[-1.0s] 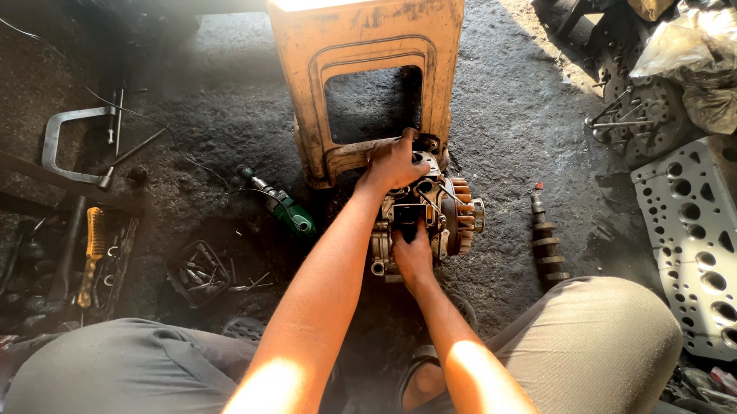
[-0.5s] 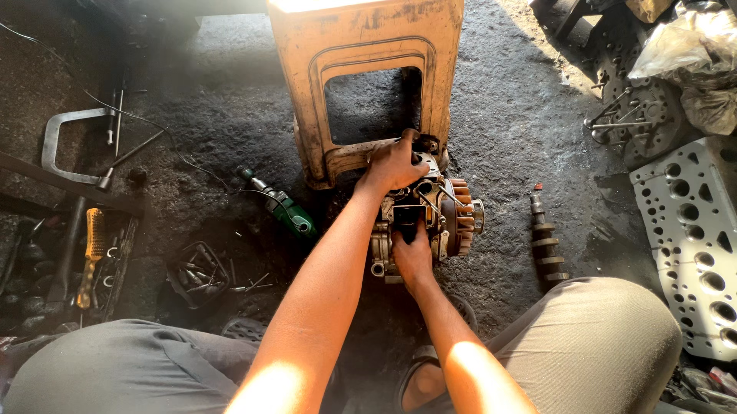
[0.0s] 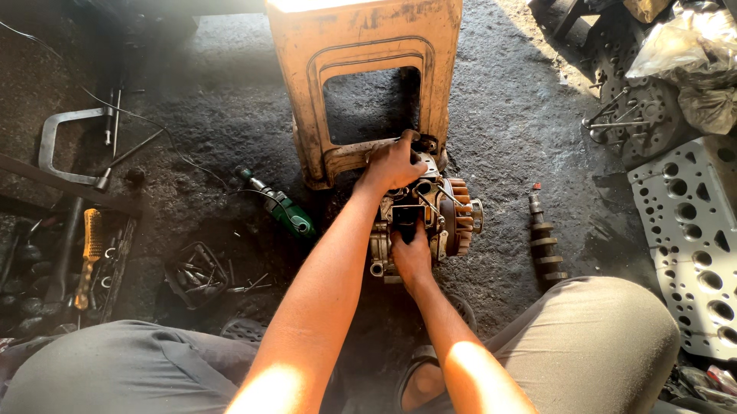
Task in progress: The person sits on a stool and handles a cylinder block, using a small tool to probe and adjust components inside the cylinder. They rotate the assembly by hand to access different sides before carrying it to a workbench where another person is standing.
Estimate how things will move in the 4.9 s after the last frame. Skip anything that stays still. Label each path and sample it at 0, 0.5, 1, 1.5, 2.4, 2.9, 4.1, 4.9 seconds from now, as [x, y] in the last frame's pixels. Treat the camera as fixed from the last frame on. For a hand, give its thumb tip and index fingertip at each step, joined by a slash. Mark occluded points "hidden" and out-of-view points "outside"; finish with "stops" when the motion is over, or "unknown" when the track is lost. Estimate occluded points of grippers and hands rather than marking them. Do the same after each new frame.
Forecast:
small engine cylinder block with finned flywheel: [420, 221] [421, 221] [421, 221] [412, 231] [418, 262] [418, 255] [468, 117] hidden
left hand: [425, 165]/[407, 128] [425, 165]/[408, 132] [425, 165]/[413, 131] [426, 167]/[417, 149] [382, 169]/[375, 169] [390, 220]/[384, 227] [361, 68]/[378, 88] outside
right hand: [395, 234]/[420, 215] [396, 234]/[420, 215] [397, 235]/[419, 217] [434, 212]/[452, 210] [415, 319]/[451, 294] [413, 307]/[442, 288] [516, 164]/[536, 143] unknown

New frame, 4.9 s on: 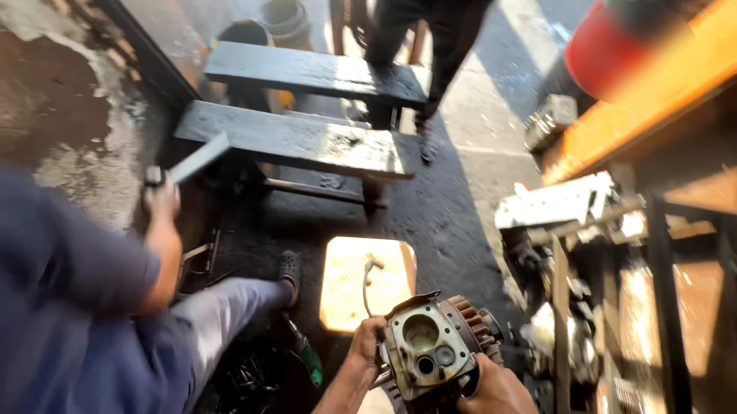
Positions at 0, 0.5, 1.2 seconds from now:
small engine cylinder block with finned flywheel: [435, 348] [418, 176] [396, 105]
left hand: [385, 325]/[385, 327] [369, 167]/[375, 173] [361, 107]/[353, 114]
right hand: [457, 395]/[463, 366] [435, 189]/[440, 168] [422, 122]/[417, 100]

